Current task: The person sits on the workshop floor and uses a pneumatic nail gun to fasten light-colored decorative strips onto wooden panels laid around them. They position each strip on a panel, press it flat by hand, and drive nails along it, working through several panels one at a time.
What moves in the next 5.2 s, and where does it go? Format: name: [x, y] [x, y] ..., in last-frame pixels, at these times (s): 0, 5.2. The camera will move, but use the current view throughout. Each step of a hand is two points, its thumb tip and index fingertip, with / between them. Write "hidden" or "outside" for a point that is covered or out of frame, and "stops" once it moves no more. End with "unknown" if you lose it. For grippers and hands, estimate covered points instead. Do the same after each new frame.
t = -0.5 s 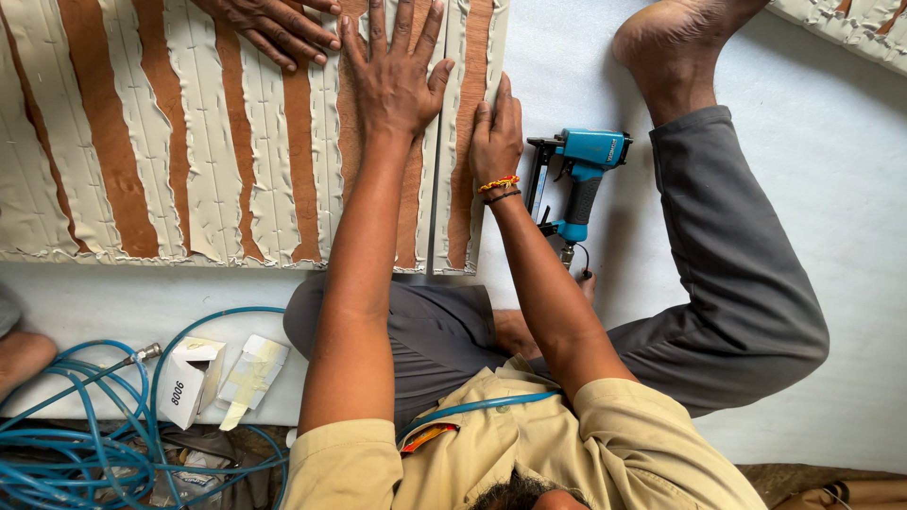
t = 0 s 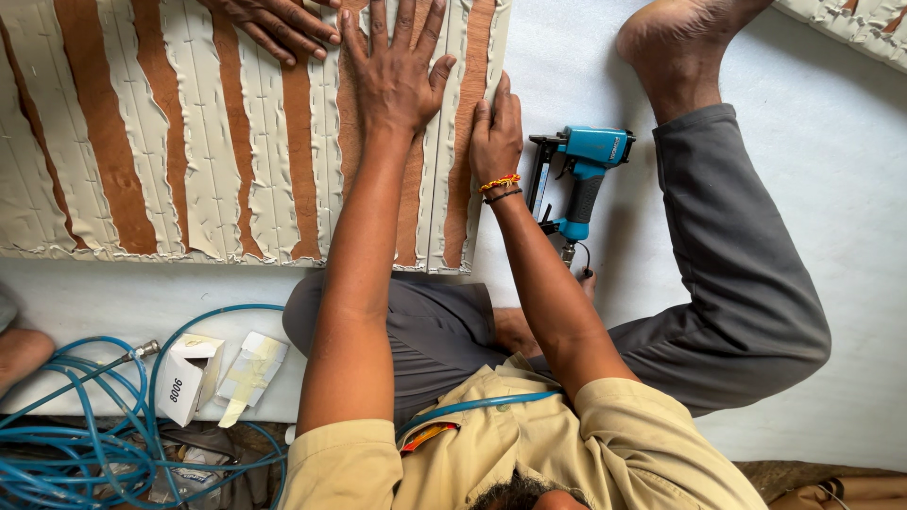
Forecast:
narrow wooden strip with cream edging: [465, 127] [460, 156]
left hand: [452, 50]/outside [460, 99]/[436, 62]
right hand: [484, 97]/[508, 62] [477, 78]/[506, 42]

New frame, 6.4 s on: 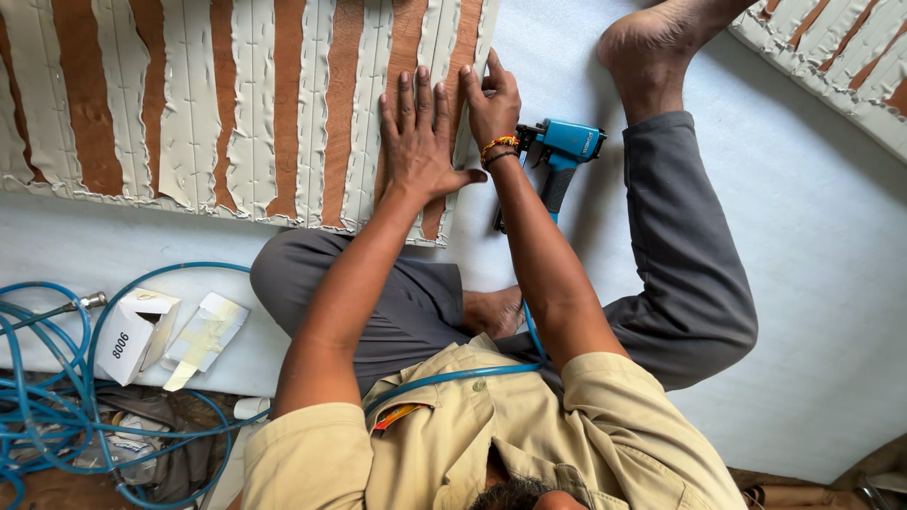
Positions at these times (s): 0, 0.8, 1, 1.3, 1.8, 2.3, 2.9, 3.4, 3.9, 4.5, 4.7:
blue pneumatic nail gun: [558, 162] [558, 162] [559, 163] [560, 164] [513, 28] outside outside [475, 31] [467, 32] [472, 53] [533, 133]
narrow wooden strip with cream edging: [458, 113] [441, 121] stops
left hand: [475, 172]/[435, 86] [472, 162]/[445, 74] [474, 161]/[447, 75] [477, 164]/[452, 74] [481, 161]/[451, 76] [481, 158]/[452, 74] [481, 157]/[462, 84] [481, 152]/[447, 72] [475, 150]/[446, 74] [484, 159]/[453, 73] [485, 158]/[455, 67]
right hand: [456, 51]/[486, 21] [568, 137]/[586, 137] [555, 161]/[572, 169] [551, 167]/[566, 161] [510, 47]/[519, 48] outside/[472, 5] outside/[467, 8] [473, 43]/[478, 52] [464, 47]/[472, 54] [476, 63]/[479, 71] [533, 144]/[539, 144]

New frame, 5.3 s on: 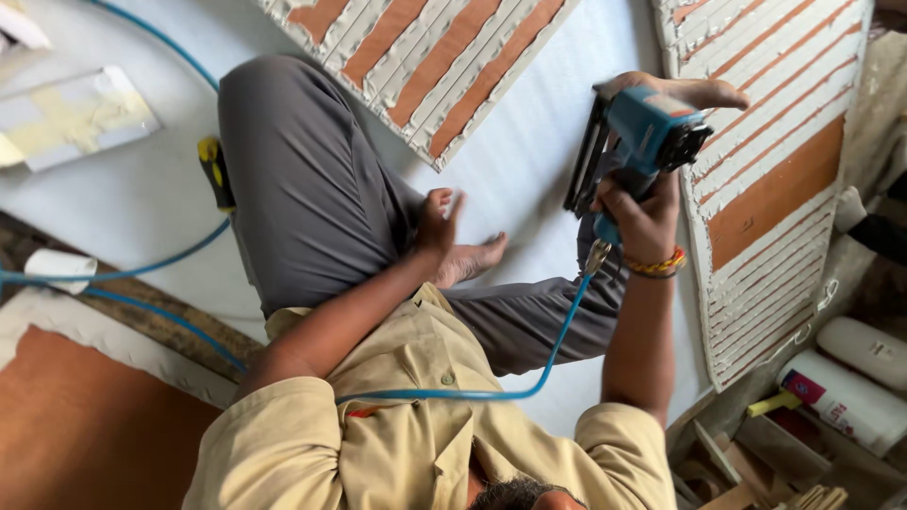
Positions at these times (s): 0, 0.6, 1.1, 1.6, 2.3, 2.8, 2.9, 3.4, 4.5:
blue pneumatic nail gun: [635, 149] [529, 165] [489, 136] [483, 137] [514, 117] [521, 99] [519, 98] [534, 86] [567, 51]
left hand: [462, 189]/[455, 188] [387, 121]/[420, 124] [411, 137]/[431, 145] [414, 136]/[429, 151] [415, 137]/[437, 154] [410, 137]/[434, 158] [409, 137]/[433, 158] [408, 137]/[432, 155] [406, 138]/[423, 163]
right hand: [606, 188]/[631, 153] [550, 187]/[542, 147] [520, 151]/[486, 119] [510, 144]/[480, 118] [543, 122]/[509, 97] [546, 105]/[517, 78] [544, 100]/[516, 75] [555, 82]/[529, 65] [588, 42]/[563, 32]

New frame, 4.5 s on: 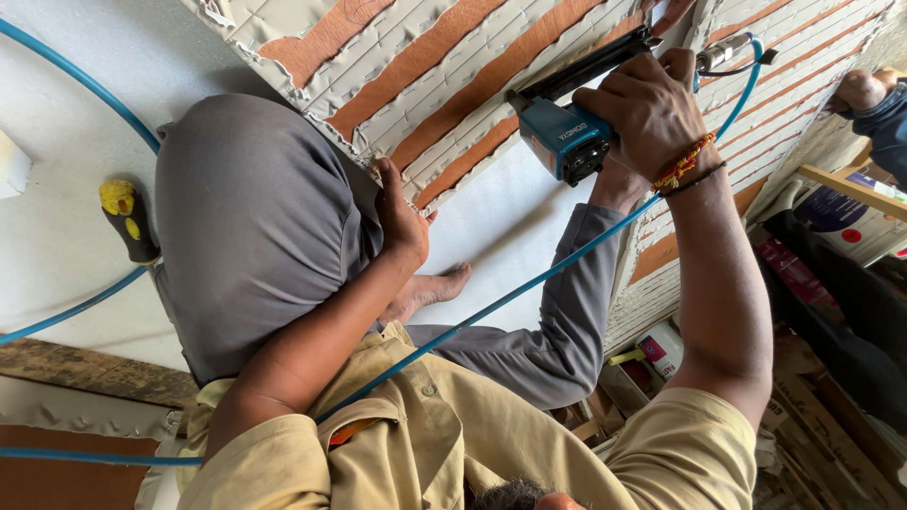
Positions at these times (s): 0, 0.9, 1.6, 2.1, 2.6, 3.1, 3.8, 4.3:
blue pneumatic nail gun: [581, 119] [621, 98] [623, 84] [625, 81] [802, 287] [682, 265] [538, 230] [524, 204]
left hand: [380, 167]/[389, 169] [379, 166]/[393, 162] [377, 169]/[395, 160] [376, 164]/[384, 158] [373, 136]/[384, 125] [402, 181]/[389, 160] [392, 308]/[383, 279] [370, 292]/[359, 249]
right hand: [605, 115]/[584, 99] [638, 107]/[625, 78] [643, 91]/[630, 61] [657, 85]/[636, 56] [796, 266]/[790, 251] [694, 233]/[674, 228] [543, 197]/[532, 192] [513, 191]/[506, 192]

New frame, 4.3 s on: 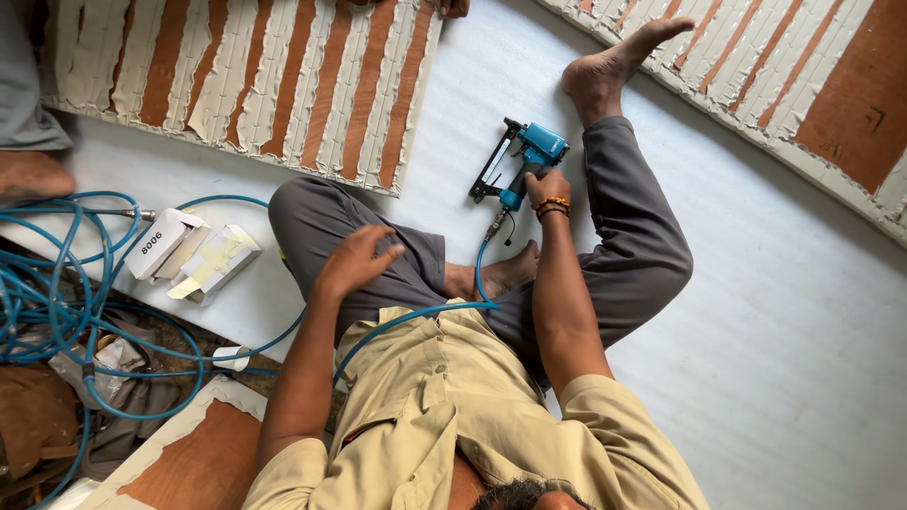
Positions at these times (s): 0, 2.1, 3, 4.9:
wide wooden panel with cream border: [191, 460] [191, 460] [191, 460] [4, 381]
right hand: [525, 169]/[534, 180] [628, 471]/[642, 504] [653, 151]/[675, 153] [643, 193]/[649, 183]

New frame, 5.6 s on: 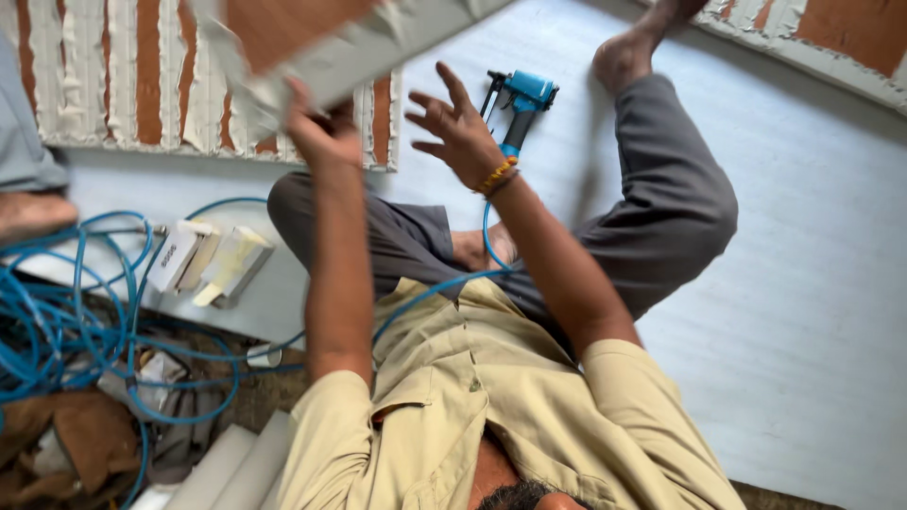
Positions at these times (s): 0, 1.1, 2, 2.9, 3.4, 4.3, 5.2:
blue pneumatic nail gun: [520, 108] [520, 108] [520, 108] [520, 108] [520, 108] [589, 135] [604, 133]
wide wooden panel with cream border: [319, 28] [528, 22] [490, 42] [480, 59] [471, 98] [471, 98] [485, 120]
left hand: [291, 83]/[299, 70] [555, 173]/[557, 148] [392, 182]/[408, 121] [410, 191]/[405, 115] [410, 190]/[418, 120] [405, 179]/[420, 115] [415, 175]/[411, 169]
right hand: [427, 106]/[436, 70] [610, 21]/outside [558, 40]/[556, 36] [544, 43]/[550, 53] [593, 135]/[608, 141] [588, 137]/[600, 144] [526, 97]/[546, 84]

